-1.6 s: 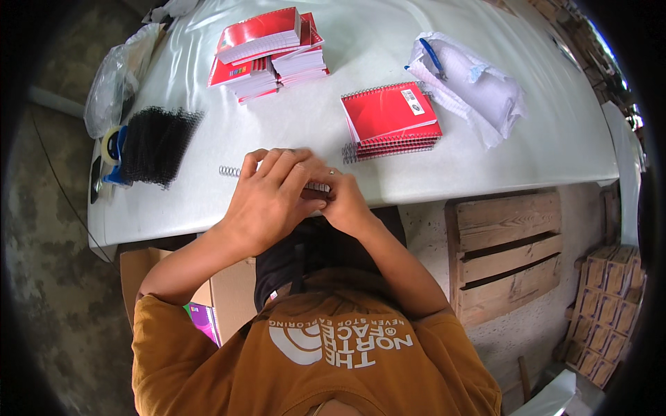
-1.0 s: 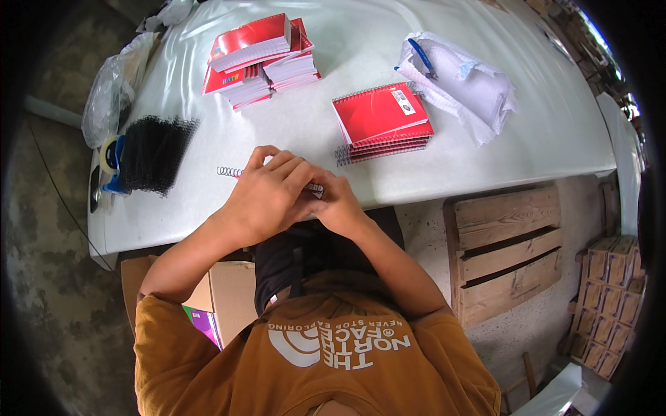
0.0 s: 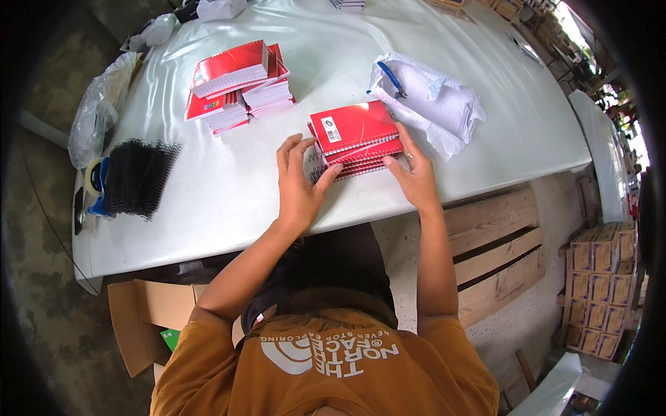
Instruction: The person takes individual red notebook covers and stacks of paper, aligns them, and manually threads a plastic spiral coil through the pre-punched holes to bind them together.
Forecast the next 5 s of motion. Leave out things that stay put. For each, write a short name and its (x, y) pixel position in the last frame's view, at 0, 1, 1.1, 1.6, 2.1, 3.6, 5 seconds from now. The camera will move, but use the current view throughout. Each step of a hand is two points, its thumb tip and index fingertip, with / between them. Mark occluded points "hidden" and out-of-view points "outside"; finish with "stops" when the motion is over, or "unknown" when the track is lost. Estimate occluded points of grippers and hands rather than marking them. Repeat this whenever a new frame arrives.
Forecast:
red notebook: (354, 127) (338, 141) (336, 142) (329, 136) (346, 137) stops
red notebook: (229, 62) (229, 62) (229, 62) (229, 62) (229, 62) (288, 195) (292, 198)
stack of red spiral notebooks: (358, 154) (339, 163) (336, 165) (331, 154) (347, 157) stops
black spiral coil: (356, 148) (337, 163) (335, 163) (329, 156) (343, 159) stops
black spiral coil: hidden hidden hidden hidden hidden (160, 182) (224, 190)
left hand: (336, 170)/(319, 144) (320, 194)/(298, 113) (321, 193)/(303, 115) (323, 175)/(298, 108) (335, 171)/(304, 124) (163, 175)/(156, 174) (246, 203)/(245, 162)
right hand: (383, 160)/(394, 126) (344, 184)/(374, 113) (345, 187)/(355, 107) (345, 178)/(346, 107) (383, 150)/(399, 135) (296, 199)/(285, 182) (302, 202)/(289, 186)

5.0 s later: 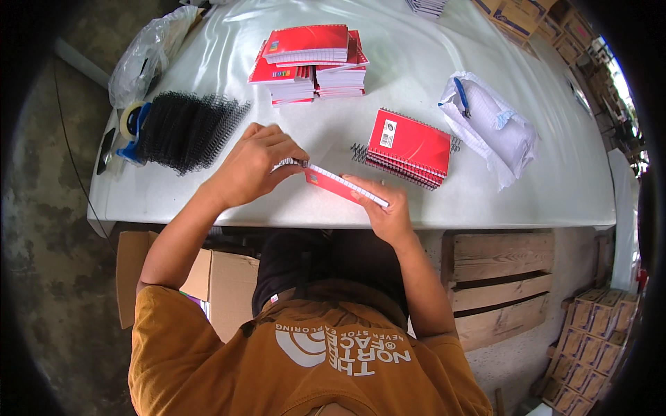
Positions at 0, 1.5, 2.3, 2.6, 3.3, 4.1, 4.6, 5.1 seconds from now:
red notebook: (343, 187) (322, 211) (319, 203) (312, 212) (333, 201) (339, 200) (351, 197) (359, 180)
black spiral coil: (277, 163) (280, 181) (266, 173) (263, 186) (300, 184) (309, 183) (320, 183) (357, 162)
left hand: (296, 181)/(305, 140) (334, 227)/(286, 147) (327, 192)/(283, 123) (329, 221)/(284, 139) (331, 209)/(348, 185) (343, 210)/(350, 195) (353, 205)/(363, 193) (361, 167)/(356, 128)
right hand: (354, 194)/(346, 176) (321, 213)/(316, 192) (321, 203)/(319, 184) (316, 213)/(317, 186) (329, 199)/(349, 162) (330, 198)/(348, 163) (341, 198)/(358, 164) (369, 185)/(394, 153)

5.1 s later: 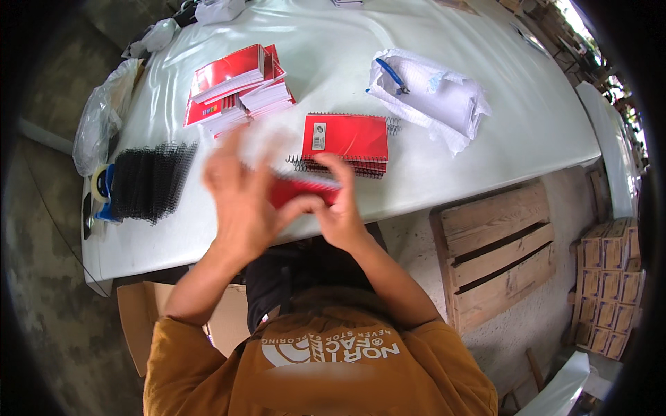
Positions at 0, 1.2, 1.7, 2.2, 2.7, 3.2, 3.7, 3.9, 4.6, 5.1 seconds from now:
red notebook: (295, 190) (346, 137) stops
red notebook: (226, 69) (221, 91) (241, 98) (244, 205) (261, 214) (286, 196) (288, 193) (288, 196) (287, 199) (273, 228)
black spiral coil: (286, 175) (340, 159) stops
black spiral coil: hidden hidden hidden hidden (180, 192) (202, 201) (217, 206) (213, 215) (210, 201) (203, 208)
left hand: (293, 178)/(273, 144) (215, 116)/(216, 102) (240, 106)/(211, 63) (241, 211)/(226, 192) (187, 191)/(176, 190) (202, 198)/(207, 193) (229, 189)/(230, 210) (227, 180)/(230, 210) (242, 203)/(236, 187) (271, 241)/(232, 186)
right hand: (311, 191)/(328, 154) (317, 167)/(292, 163) (295, 188)/(278, 177) (271, 216)/(286, 171) (269, 220)/(256, 200) (298, 199)/(289, 183) (300, 197)/(291, 181) (300, 200)/(288, 184) (299, 202)/(286, 189) (288, 225)/(269, 215)

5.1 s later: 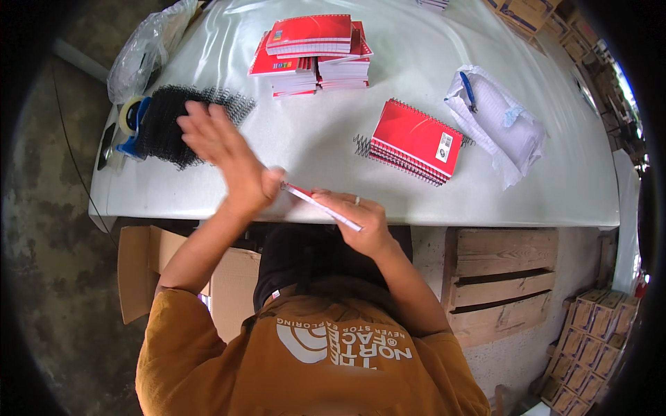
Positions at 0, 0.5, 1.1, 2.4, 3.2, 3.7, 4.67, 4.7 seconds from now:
red notebook: (319, 206) (331, 209) (335, 204) (353, 195) (423, 126) (417, 137) (413, 127) (414, 128)
black spiral coil: (250, 166) (274, 174) (291, 171) (320, 180) (406, 133) (405, 155) (408, 149) (410, 150)
left hand: (313, 219)/(289, 151) (330, 250)/(319, 192) (345, 239)/(324, 174) (353, 205)/(362, 188) (390, 128)/(374, 114) (373, 109)/(373, 112) (360, 116)/(362, 137) (360, 116)/(362, 137)
right hand: (334, 206)/(321, 192) (333, 213)/(328, 179) (327, 206)/(344, 159) (340, 193)/(364, 152) (434, 162)/(461, 138) (445, 152)/(458, 143) (438, 145)/(450, 131) (438, 145)/(451, 131)

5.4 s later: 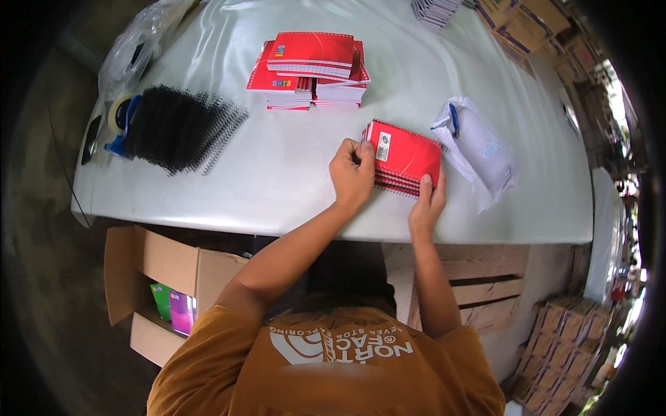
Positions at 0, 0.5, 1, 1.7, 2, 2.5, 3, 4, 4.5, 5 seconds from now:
red notebook: (311, 49) (312, 49) (340, 207) (336, 198) (338, 197) (334, 204) (319, 221) (315, 225) (311, 228) (319, 212)
black spiral coil: (396, 175) (383, 173) stops
black spiral coil: hidden hidden hidden (273, 193) (273, 177) (267, 177) (260, 181) (258, 180) (267, 200) (291, 162)
left hand: (367, 143)/(361, 158) (302, 72)/(308, 53) (232, 173)/(218, 156) (282, 184)/(277, 193) (289, 178)/(279, 179) (291, 191)/(289, 180) (304, 230)/(275, 179) (306, 259)/(297, 204) (314, 225)/(258, 158) (309, 150)/(309, 133)
right hand: (427, 175)/(437, 159) (440, 183)/(457, 171) (352, 214)/(342, 194) (346, 206)/(341, 190) (348, 205)/(344, 189) (344, 210)/(337, 195) (327, 218)/(321, 206) (315, 224)/(312, 206) (310, 226)/(304, 210) (313, 219)/(306, 204)

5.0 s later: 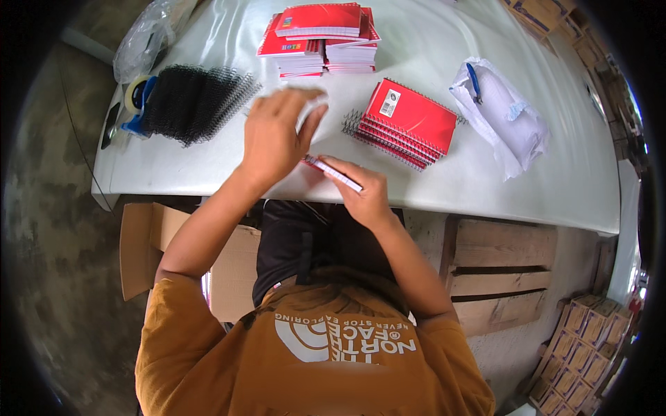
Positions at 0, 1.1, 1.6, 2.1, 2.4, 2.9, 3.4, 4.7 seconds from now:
red notebook: (331, 173) (334, 176) (326, 174) (326, 173) (330, 172) (329, 175) (322, 188) (340, 176)
black spiral coil: (299, 120) (285, 138) (277, 146) (276, 142) (283, 138) (283, 142) (280, 153) (310, 159)
left hand: (318, 107)/(316, 89) (315, 183)/(319, 145) (306, 170)/(311, 152) (306, 162)/(308, 152) (313, 167)/(317, 153) (308, 171)/(318, 153) (334, 195)/(291, 118) (344, 182)/(357, 166)
right hand: (325, 182)/(317, 164) (329, 179)/(326, 162) (329, 179)/(331, 162) (331, 178)/(333, 163) (330, 177)/(336, 162) (330, 179)/(336, 167) (323, 185)/(329, 175) (331, 178)/(358, 138)

